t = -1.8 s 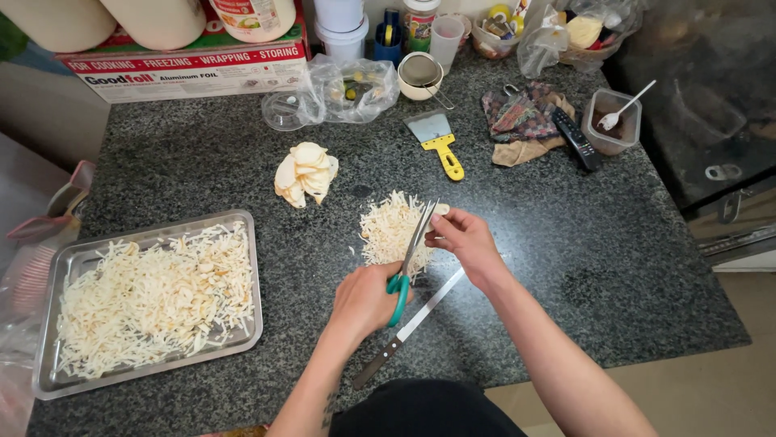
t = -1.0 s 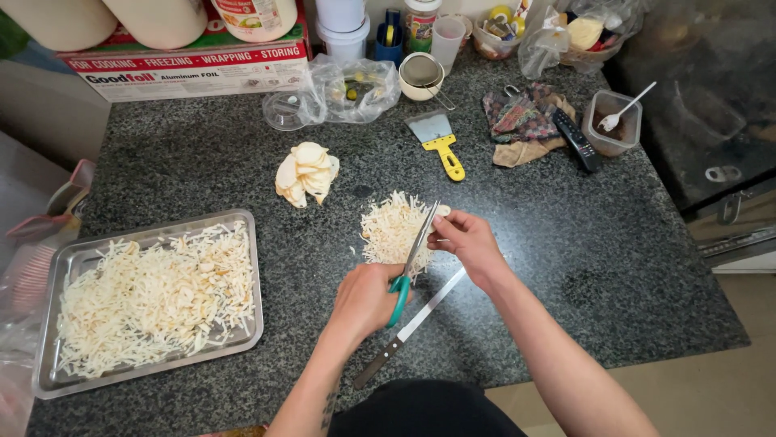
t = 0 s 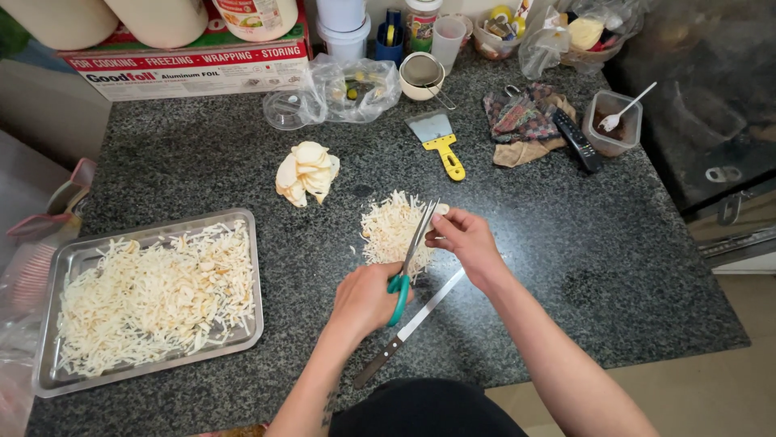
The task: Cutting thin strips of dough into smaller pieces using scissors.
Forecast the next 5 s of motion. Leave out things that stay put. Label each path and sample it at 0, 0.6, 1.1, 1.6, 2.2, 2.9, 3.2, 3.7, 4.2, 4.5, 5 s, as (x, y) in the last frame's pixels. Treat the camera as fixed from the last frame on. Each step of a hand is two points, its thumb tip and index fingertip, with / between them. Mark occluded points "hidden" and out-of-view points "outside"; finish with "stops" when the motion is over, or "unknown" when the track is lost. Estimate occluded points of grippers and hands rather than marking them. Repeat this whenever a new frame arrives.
left hand: (410, 291)/(402, 291) (407, 288)/(406, 285) (410, 288)/(408, 278) (411, 291)/(403, 294) (409, 285)/(407, 265) (415, 288)/(407, 291) (414, 288)/(407, 292) (410, 284)/(408, 269) (420, 289)/(410, 284) (421, 289)/(411, 288) (418, 290)/(407, 294)

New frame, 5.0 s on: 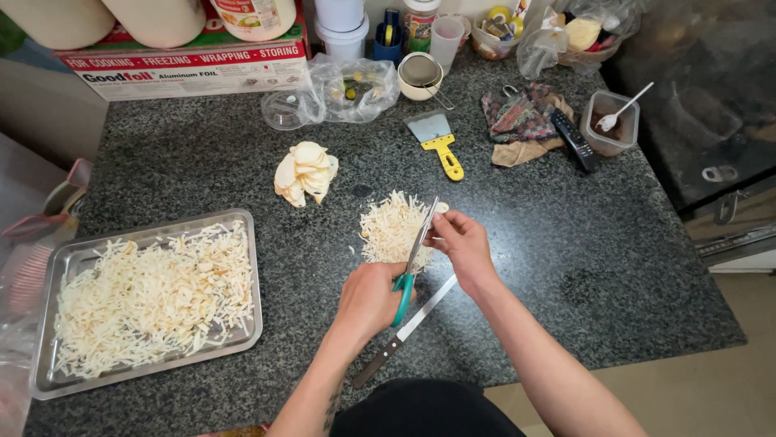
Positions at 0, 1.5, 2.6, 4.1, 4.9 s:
left hand: (416, 290)/(406, 293) (413, 288)/(407, 286) (405, 284)/(403, 265) (409, 291)/(400, 295) (409, 289)/(403, 272)

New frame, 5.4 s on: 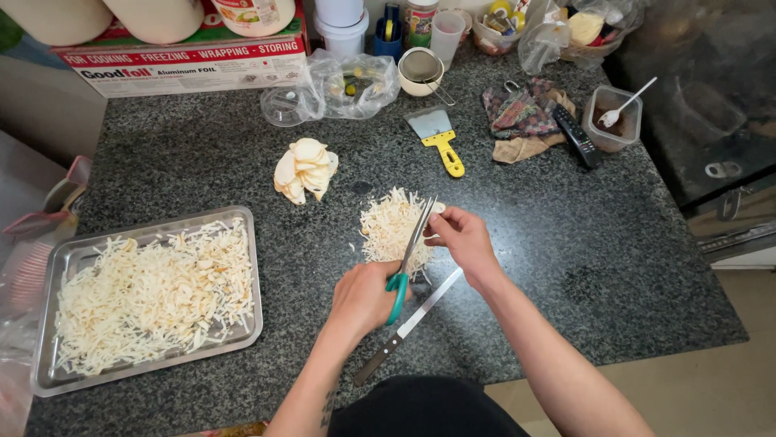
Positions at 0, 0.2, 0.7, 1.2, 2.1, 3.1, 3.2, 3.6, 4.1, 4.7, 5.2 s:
left hand: (409, 288)/(402, 292) (408, 290)/(402, 292) (408, 285)/(405, 278) (416, 286)/(409, 276) (411, 292)/(401, 295) (413, 290)/(408, 276) (413, 289)/(407, 281) (409, 288)/(397, 294) (406, 289)/(396, 297) (405, 287)/(401, 273) (409, 290)/(402, 293)

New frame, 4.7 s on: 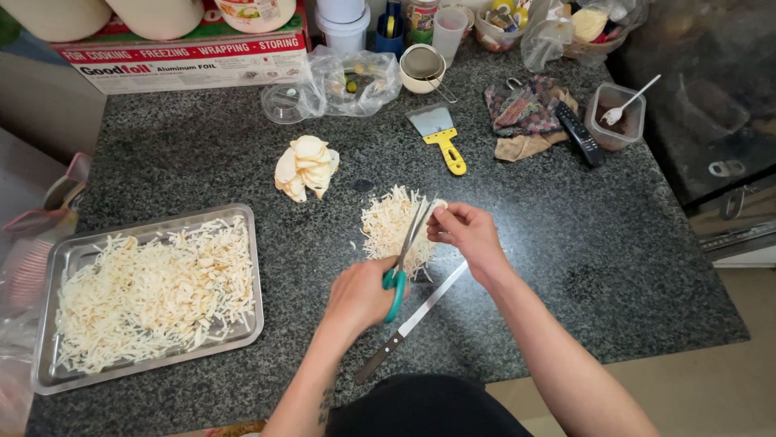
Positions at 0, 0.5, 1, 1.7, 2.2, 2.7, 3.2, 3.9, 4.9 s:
left hand: (405, 285)/(402, 271) (410, 288)/(402, 291) (403, 282)/(400, 283) (410, 286)/(402, 288) (405, 283)/(400, 286) (412, 288)/(406, 285) (410, 286)/(406, 287) stops

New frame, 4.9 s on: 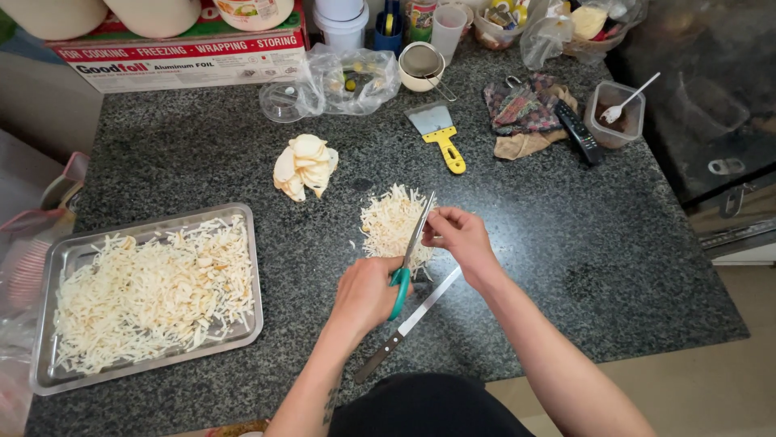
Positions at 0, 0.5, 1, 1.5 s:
left hand: (412, 284)/(403, 290) (414, 284)/(408, 265) (410, 285)/(402, 287) (412, 287)/(406, 266)

